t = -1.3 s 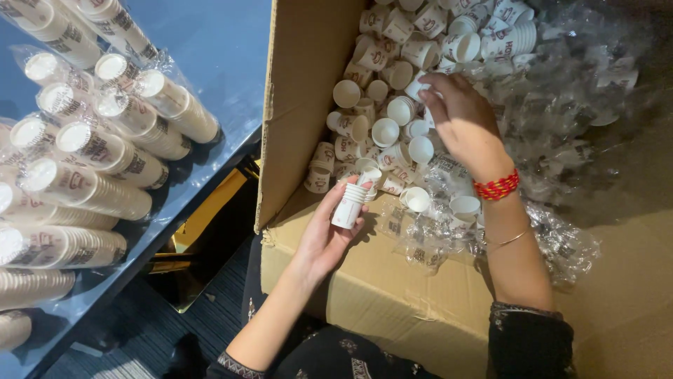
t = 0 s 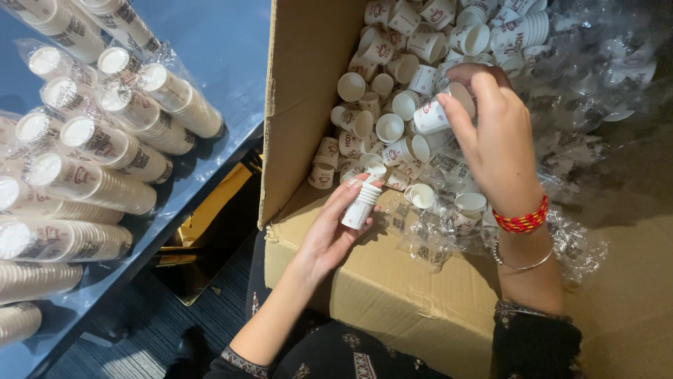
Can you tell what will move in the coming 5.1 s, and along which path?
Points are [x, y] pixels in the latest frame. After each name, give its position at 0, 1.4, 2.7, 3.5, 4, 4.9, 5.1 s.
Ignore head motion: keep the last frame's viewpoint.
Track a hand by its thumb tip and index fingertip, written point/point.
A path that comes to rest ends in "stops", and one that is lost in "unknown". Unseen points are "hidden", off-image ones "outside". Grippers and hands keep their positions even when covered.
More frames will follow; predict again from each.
stack of white paper cups: [361, 205] [356, 200] [359, 203] [369, 211] [361, 205] [348, 199] [344, 203]
white paper cup: hidden [402, 153] [366, 169] hidden hidden hidden hidden
white paper cup: hidden hidden [395, 160] [384, 175] hidden hidden hidden
left hand: [354, 187]/[366, 175] [347, 181]/[359, 168] [356, 185]/[360, 164] [375, 199]/[369, 163] [360, 187]/[361, 172] [336, 179]/[342, 171] [331, 178]/[340, 171]
right hand: [437, 104]/[462, 88] [420, 148]/[416, 144] [404, 153]/[403, 149] [387, 154]/[389, 150] [411, 154]/[409, 147] [382, 195]/[377, 164] [381, 201]/[379, 165]

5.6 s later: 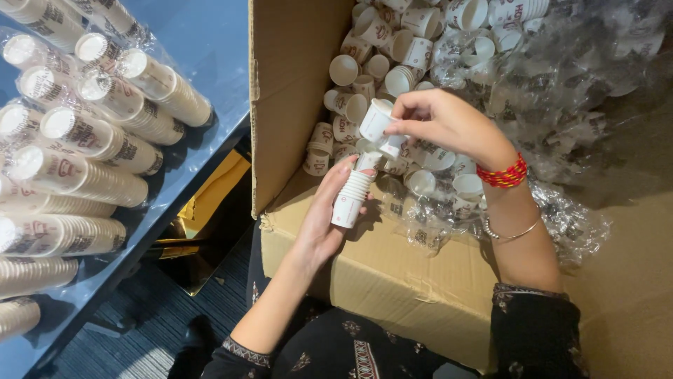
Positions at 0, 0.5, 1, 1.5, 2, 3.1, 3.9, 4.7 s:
stack of white paper cups: [351, 199] [356, 203] [354, 195] [357, 193] [348, 194] [342, 187] stops
white paper cup: [380, 123] [366, 165] [365, 158] hidden hidden hidden hidden hidden
left hand: [343, 171]/[356, 158] [352, 172]/[365, 156] [345, 169]/[360, 158] [340, 169]/[354, 150] [332, 169]/[353, 159] [323, 163]/[351, 163] [328, 165]/[353, 161] [331, 165]/[343, 151]
right hand: [388, 128]/[393, 134] [383, 180]/[376, 174] [375, 153]/[370, 139] [387, 128]/[380, 114] [399, 102]/[396, 105] [383, 172]/[365, 151] [383, 111]/[408, 105] [367, 143]/[367, 144]

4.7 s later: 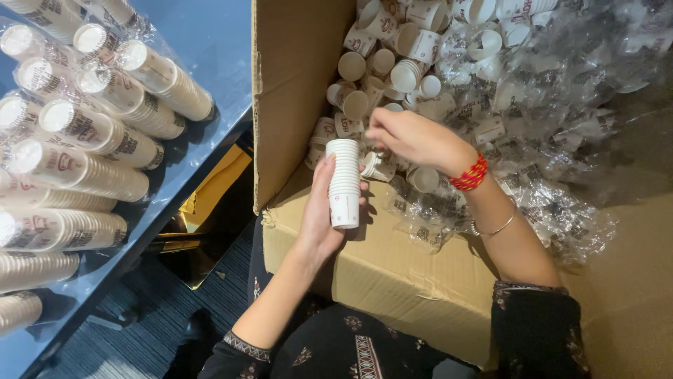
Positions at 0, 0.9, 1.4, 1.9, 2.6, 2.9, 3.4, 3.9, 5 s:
stack of white paper cups: [344, 184] [345, 185] [346, 185] [356, 189] [346, 189] [354, 193] [354, 192] [349, 189] [317, 185]
white paper cup: hidden [393, 115] [398, 102] [366, 129] hidden hidden hidden hidden hidden
white paper cup: hidden hidden hidden hidden [373, 164] [372, 128] hidden hidden hidden
left hand: [333, 160]/[345, 145] [329, 161]/[350, 155] [330, 161]/[350, 154] [344, 164]/[357, 144] [335, 163]/[346, 148] [346, 165]/[356, 146] [348, 166]/[356, 141] [338, 164]/[349, 146] [259, 155]/[307, 130]
right hand: [370, 137]/[370, 139] [388, 100]/[422, 111] [394, 88]/[419, 77] [375, 122]/[380, 107] [375, 156]/[372, 147] [383, 128]/[375, 122] [374, 130]/[372, 127] [400, 103]/[393, 93] [343, 167]/[319, 145]

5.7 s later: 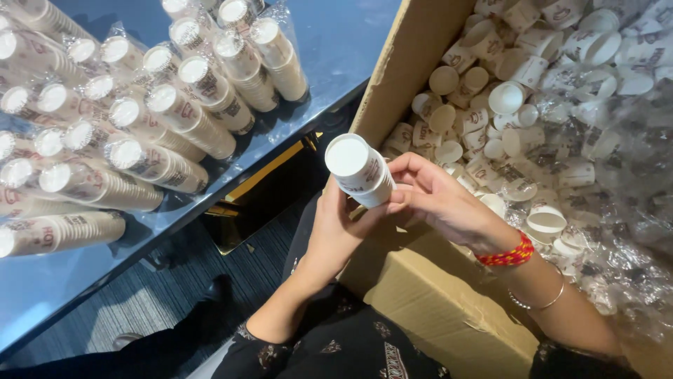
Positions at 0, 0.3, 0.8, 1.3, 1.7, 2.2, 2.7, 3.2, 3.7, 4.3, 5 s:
stack of white paper cups: [361, 172] [280, 125] [259, 103] [260, 99] [268, 98] [268, 98] [268, 98] [273, 97] [267, 96] [358, 174] [452, 172]
left hand: [390, 204]/[367, 161] [330, 166]/[308, 132] [290, 121]/[255, 104] [286, 130]/[250, 107] [345, 192]/[331, 172] [379, 218]/[381, 205] [299, 130]/[241, 112] [301, 121]/[261, 98] [297, 131]/[267, 108] [373, 217]/[356, 167] [438, 216]/[438, 175]
right hand: [397, 191]/[382, 176] [392, 191]/[380, 169] [416, 172]/[406, 152] [522, 110]/[536, 88] [554, 146]/[544, 116] [559, 133]/[547, 128] [540, 124]/[536, 110] [498, 176]/[488, 147] [491, 179]/[488, 142] [537, 145]/[524, 118] [464, 151]/[460, 142]

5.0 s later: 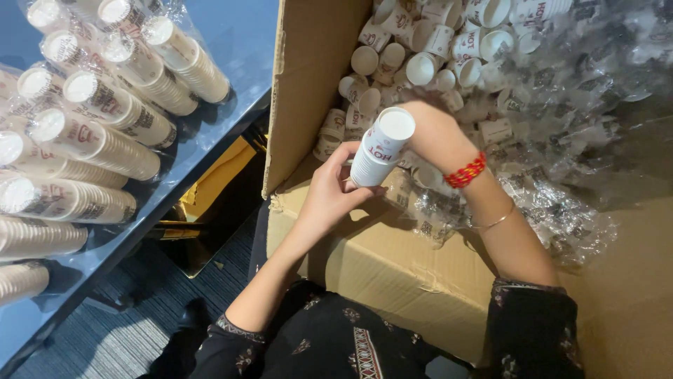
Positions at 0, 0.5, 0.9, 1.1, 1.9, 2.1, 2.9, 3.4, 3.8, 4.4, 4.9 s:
stack of white paper cups: [381, 147] [400, 166] [369, 145] [367, 141] [367, 126] [360, 126] [366, 148] [368, 156] [359, 143] [376, 134] [399, 155]
clear printed plastic sleeve: hidden [402, 100] [396, 55] [394, 45] [398, 46] [381, 47] [397, 102] [389, 122] [379, 136] [372, 152] [394, 169]
left hand: [379, 193]/[372, 153] [390, 212]/[382, 172] [374, 197]/[363, 162] [372, 193]/[361, 157] [339, 172]/[342, 135] [346, 167]/[337, 136] [358, 177]/[349, 113] [366, 176]/[355, 126] [316, 145]/[344, 134] [391, 166]/[368, 114] [408, 179]/[391, 122]
right hand: [397, 126]/[392, 118] [411, 100]/[408, 90] [402, 100]/[401, 93] [396, 111]/[394, 105] [410, 104]/[411, 102] [395, 114]/[398, 109] [379, 157]/[391, 151] [385, 153]/[392, 148] [392, 139]/[396, 155] [421, 129]/[414, 134] [398, 178]/[389, 160]

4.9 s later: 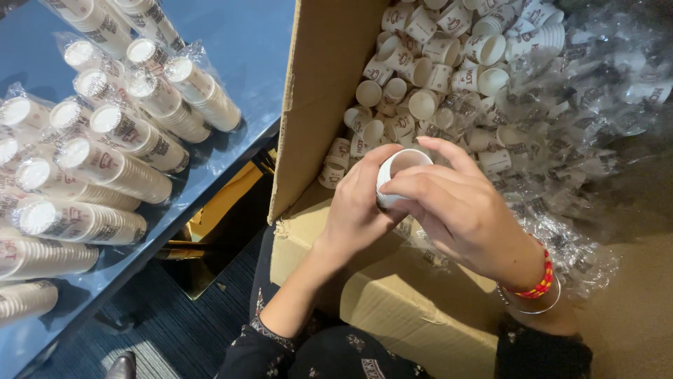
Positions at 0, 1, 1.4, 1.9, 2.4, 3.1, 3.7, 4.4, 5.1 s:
stack of white paper cups: [402, 181] [387, 209] [384, 201] [378, 220] [381, 232] [421, 135] [418, 176] [375, 191] [361, 182]
clear printed plastic sleeve: [397, 194] [374, 252] [370, 240] [365, 248] [369, 254] [434, 133] [427, 166] [376, 188] [360, 179]
left hand: [411, 203]/[394, 149] [372, 176]/[367, 164] [370, 166]/[362, 170] [360, 172]/[347, 175] [379, 181]/[367, 182] [332, 160]/[335, 136] [409, 222]/[403, 163] [396, 207]/[373, 154] [383, 202]/[338, 148]
right hand: [401, 203]/[392, 187] [413, 174]/[403, 151] [411, 167]/[398, 148] [386, 215]/[379, 156] [394, 233]/[389, 192] [433, 160]/[441, 157] [455, 151]/[455, 144] [390, 208]/[379, 183] [381, 202]/[369, 170]

